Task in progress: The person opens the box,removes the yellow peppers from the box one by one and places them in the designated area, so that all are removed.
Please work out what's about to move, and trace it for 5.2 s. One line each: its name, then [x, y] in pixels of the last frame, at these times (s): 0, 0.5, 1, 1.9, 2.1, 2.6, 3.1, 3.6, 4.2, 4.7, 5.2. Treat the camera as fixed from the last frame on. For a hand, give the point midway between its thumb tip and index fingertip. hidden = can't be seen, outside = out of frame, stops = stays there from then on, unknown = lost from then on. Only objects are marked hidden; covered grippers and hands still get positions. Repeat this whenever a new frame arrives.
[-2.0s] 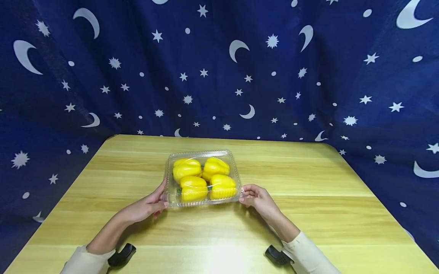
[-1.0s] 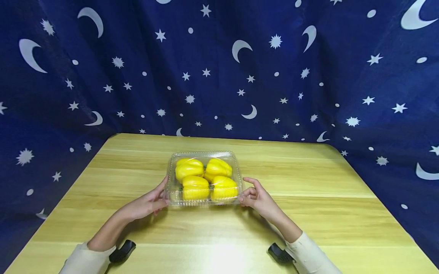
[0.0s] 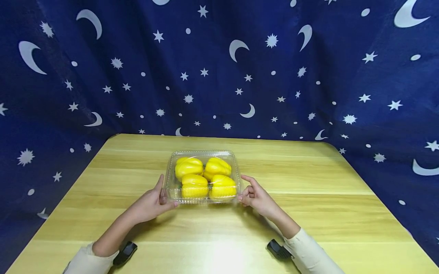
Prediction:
clear plastic clamshell box: [204, 178] [204, 178] [204, 177] [203, 176] [202, 176] [203, 166] [203, 174] stops
right hand: [245, 188] [245, 188] [244, 190] [243, 190] [244, 188] [244, 186] [244, 188] [244, 188] [234, 158] [223, 153] [220, 157]

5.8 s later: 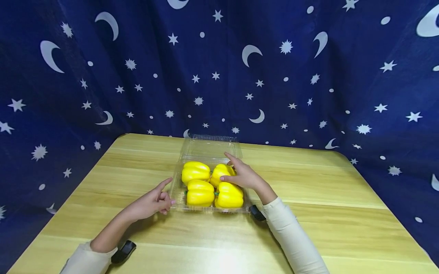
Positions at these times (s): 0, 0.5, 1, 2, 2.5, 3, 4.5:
yellow bell pepper: [223, 174] [224, 176] [224, 175] [227, 173] [232, 165] [241, 164] [266, 173]
right hand: [227, 166] [227, 170] [226, 173] [228, 171] [235, 163] [245, 163] [269, 170]

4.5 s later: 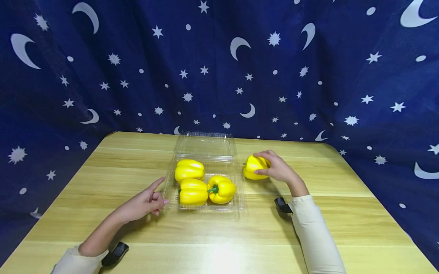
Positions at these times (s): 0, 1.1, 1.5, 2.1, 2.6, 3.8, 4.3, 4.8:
right hand: [260, 164] [259, 167] [259, 167] [261, 167] [262, 168] [251, 167] [242, 172] [234, 179]

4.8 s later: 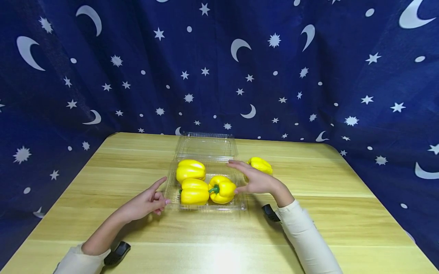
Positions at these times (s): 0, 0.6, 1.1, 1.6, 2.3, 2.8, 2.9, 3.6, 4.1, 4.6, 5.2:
yellow bell pepper: [222, 190] [222, 190] [222, 190] [223, 189] [226, 183] [228, 181] [228, 180] [233, 175] [237, 174] [249, 174] [263, 174]
right hand: [235, 179] [229, 186] [228, 188] [228, 187] [231, 182] [234, 180] [234, 179] [239, 175] [244, 173] [257, 175] [271, 175]

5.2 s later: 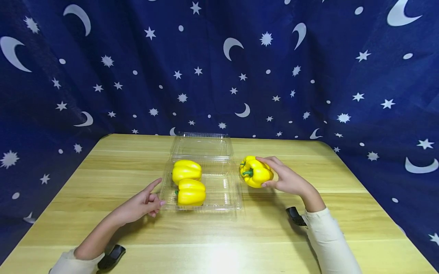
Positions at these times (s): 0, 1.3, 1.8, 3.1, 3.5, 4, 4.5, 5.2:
yellow bell pepper: [257, 173] [285, 163] [286, 167] stops
right hand: [265, 174] [294, 163] [294, 166] [293, 166] [293, 165] [288, 162] [271, 162] [214, 178]

